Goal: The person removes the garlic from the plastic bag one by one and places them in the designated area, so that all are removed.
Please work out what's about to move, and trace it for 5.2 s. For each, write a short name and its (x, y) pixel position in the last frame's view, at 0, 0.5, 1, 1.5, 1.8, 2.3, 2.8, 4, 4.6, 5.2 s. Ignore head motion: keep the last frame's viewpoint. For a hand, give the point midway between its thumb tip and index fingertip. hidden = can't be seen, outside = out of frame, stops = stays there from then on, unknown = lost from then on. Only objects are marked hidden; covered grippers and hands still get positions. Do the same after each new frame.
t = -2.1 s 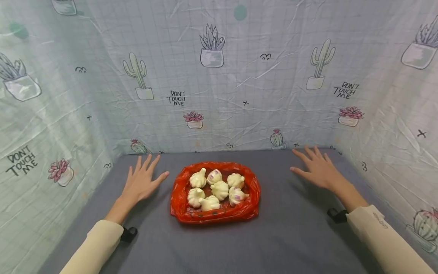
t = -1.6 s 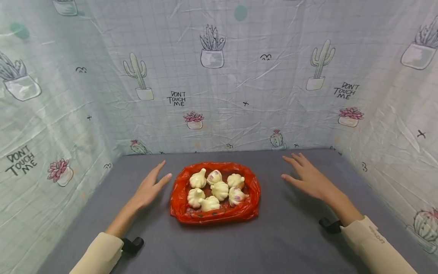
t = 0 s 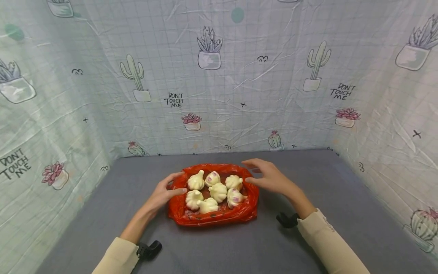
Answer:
white garlic bulb: (234, 183) (234, 183) (234, 183) (234, 183) (234, 183) (232, 182) (233, 178) (248, 164) (255, 164) (261, 161)
right hand: (242, 172) (237, 175) (235, 178) (235, 182) (235, 180) (234, 177) (234, 171) (247, 154) (253, 154) (261, 151)

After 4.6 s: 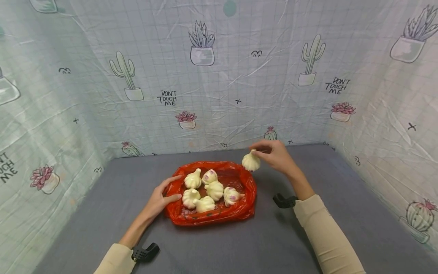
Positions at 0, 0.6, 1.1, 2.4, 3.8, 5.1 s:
white garlic bulb: (251, 161) (258, 158) (260, 157) (263, 158) (264, 161) (265, 163)
right hand: (249, 151) (257, 148) (260, 147) (263, 149) (265, 155) (267, 159)

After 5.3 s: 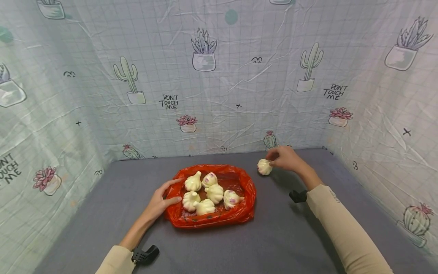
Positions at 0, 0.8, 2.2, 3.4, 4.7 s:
right hand: (267, 162) (259, 159) (210, 176) (206, 190) (207, 192)

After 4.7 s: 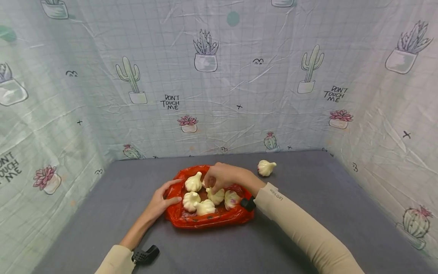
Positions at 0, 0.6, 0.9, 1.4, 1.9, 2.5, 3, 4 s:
white garlic bulb: (216, 196) (216, 192) (215, 189) (216, 183) (222, 181) (237, 175) (249, 170) (266, 162)
right hand: (208, 193) (209, 187) (211, 183) (214, 177) (221, 175) (237, 170) (250, 164) (268, 156)

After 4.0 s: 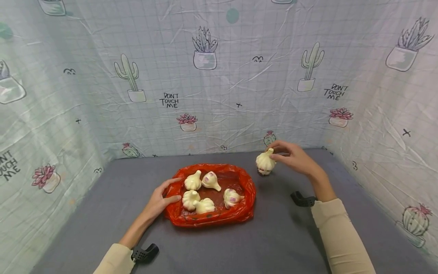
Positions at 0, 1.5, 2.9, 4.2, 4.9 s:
white garlic bulb: (266, 161) (283, 153) (284, 160) (283, 165) (281, 166)
right hand: (268, 154) (286, 146) (285, 154) (284, 161) (282, 162)

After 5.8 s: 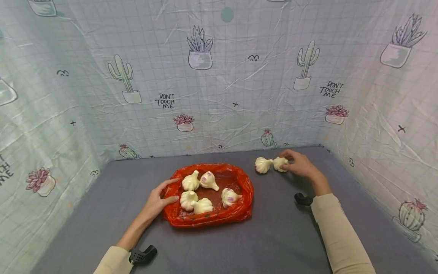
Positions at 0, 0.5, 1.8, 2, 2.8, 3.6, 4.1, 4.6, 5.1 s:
right hand: (278, 162) (278, 164) (276, 153) (272, 152) (247, 163) (225, 180) (224, 190) (223, 194) (221, 195)

